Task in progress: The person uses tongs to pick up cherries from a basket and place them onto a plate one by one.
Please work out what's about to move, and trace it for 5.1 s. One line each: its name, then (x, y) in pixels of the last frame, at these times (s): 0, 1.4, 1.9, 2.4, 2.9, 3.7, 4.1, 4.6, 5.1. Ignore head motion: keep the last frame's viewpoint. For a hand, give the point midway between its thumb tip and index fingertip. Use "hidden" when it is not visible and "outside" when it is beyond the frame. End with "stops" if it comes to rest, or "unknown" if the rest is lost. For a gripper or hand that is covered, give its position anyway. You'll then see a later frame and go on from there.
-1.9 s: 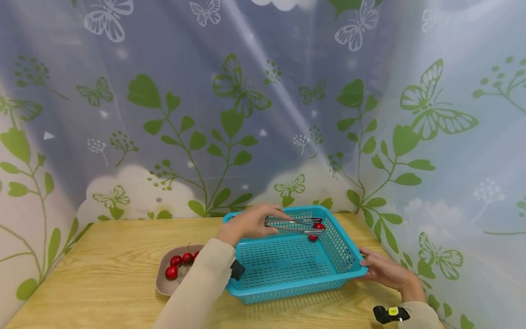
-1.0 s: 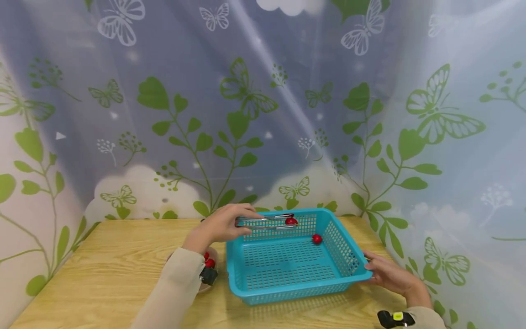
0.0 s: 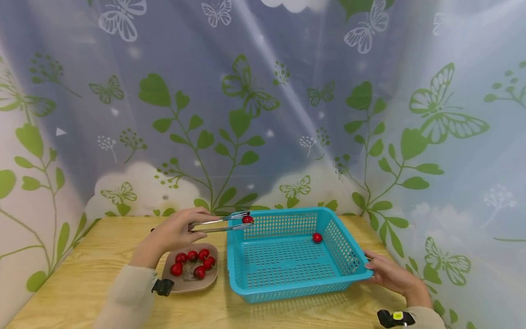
metal tongs: (215, 224) (167, 251) (158, 261) (158, 266) (160, 258) (184, 238) (205, 225) (232, 217) (250, 217)
red cherry: (247, 219) (202, 244) (193, 252) (193, 257) (195, 264) stops
left hand: (217, 225) (172, 251) (164, 259) (165, 262) (166, 256) (192, 236) (213, 224) (241, 217) (258, 217)

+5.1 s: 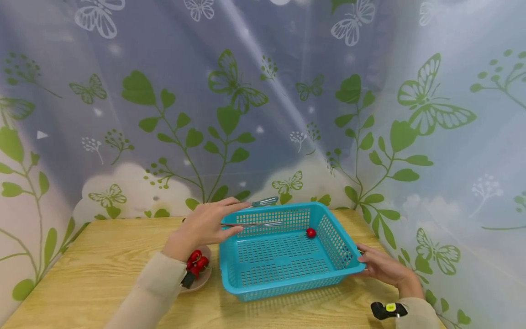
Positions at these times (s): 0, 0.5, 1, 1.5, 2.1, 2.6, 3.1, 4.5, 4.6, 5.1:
metal tongs: (242, 216) (264, 216) (276, 214) (280, 220) (284, 227) (286, 229) (283, 226) (274, 208) (269, 208) (242, 214)
red cherry: (311, 233) (311, 233) (311, 233) (311, 233) (311, 233) (311, 233) (310, 228) (308, 208) (303, 207) (277, 210)
left hand: (249, 215) (268, 215) (281, 212) (284, 217) (291, 225) (291, 227) (288, 224) (272, 208) (267, 209) (241, 216)

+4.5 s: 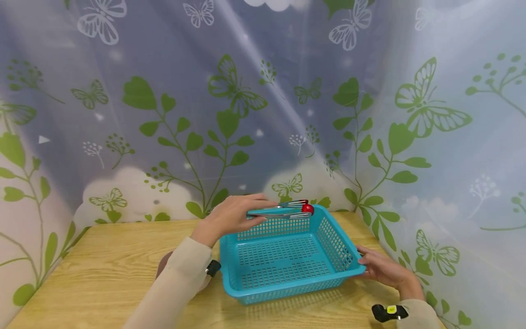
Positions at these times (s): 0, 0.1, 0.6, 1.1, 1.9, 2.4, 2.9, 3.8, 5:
metal tongs: (275, 210) (269, 210) (243, 217) (217, 221) (184, 231) (169, 239) (159, 252) (140, 276) (121, 264)
red cherry: (307, 210) (303, 209) (277, 212) (253, 213) (223, 220) (208, 227) (197, 241) (179, 266) (175, 285)
left hand: (272, 211) (268, 211) (241, 219) (220, 221) (190, 231) (176, 239) (165, 251) (149, 272) (130, 264)

